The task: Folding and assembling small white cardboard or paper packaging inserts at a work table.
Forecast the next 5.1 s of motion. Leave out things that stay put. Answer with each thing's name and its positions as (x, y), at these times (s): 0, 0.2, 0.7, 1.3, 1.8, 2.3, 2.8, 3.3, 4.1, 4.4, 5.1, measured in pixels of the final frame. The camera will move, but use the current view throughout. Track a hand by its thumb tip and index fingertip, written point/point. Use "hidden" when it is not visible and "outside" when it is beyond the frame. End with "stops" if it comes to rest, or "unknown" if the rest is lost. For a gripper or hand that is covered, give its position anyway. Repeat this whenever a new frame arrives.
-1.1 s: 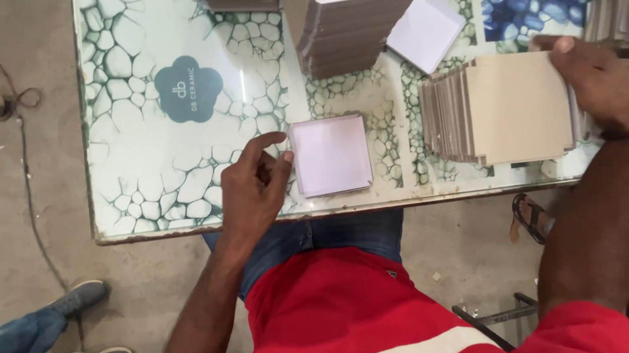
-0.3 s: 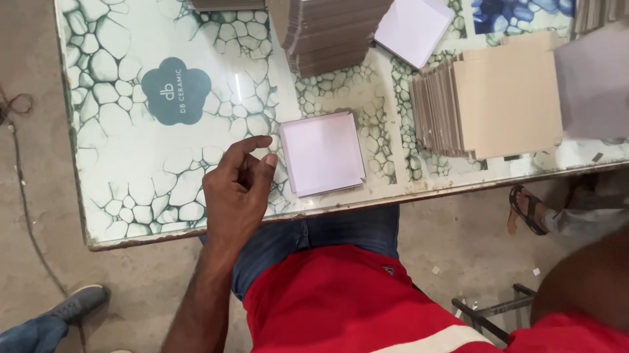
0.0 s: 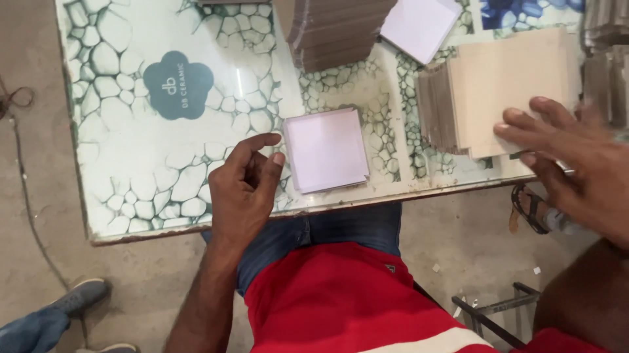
white and tan cardboard insert: (511, 93) (511, 93) (511, 98) (347, 188) (332, 163) (334, 166) (344, 164) (337, 131) (321, 144) stops
white and tan cardboard insert: hidden hidden hidden (497, 104) (497, 104) (497, 104) (497, 104) (497, 104) (497, 104) (505, 99) (432, 249)
left hand: (279, 153)/(275, 138) (276, 153)/(273, 137) (277, 156)/(273, 140) (331, 186)/(335, 158) (287, 161)/(307, 131) (287, 174)/(307, 143) (293, 178)/(308, 136) (296, 123)/(291, 98) (290, 148)/(267, 119) (291, 153)/(276, 126) (386, 228)/(394, 204)
right hand: (527, 167)/(510, 131) (506, 170)/(522, 78) (506, 172)/(494, 33) (389, 186)/(354, 163) (393, 156)/(358, 128) (383, 145)/(387, 132) (400, 155)/(380, 107) (368, 117)/(389, 69) (466, 157)/(502, 122) (474, 169)/(468, 46) (469, 293)/(408, 156)

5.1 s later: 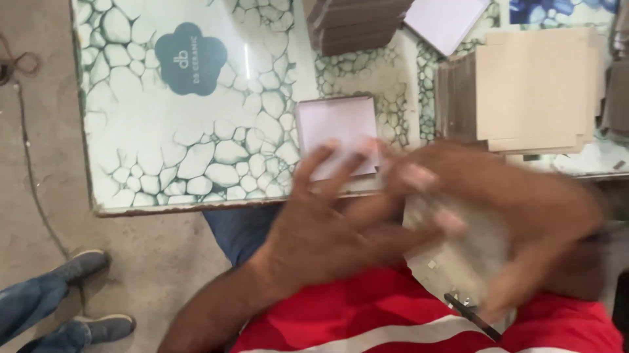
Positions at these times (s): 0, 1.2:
white and tan cardboard insert: (457, 245) (360, 145)
left hand: (402, 224)/(415, 199) (312, 150)/(332, 127)
right hand: (483, 295)/(430, 153) (407, 143)/(411, 124)

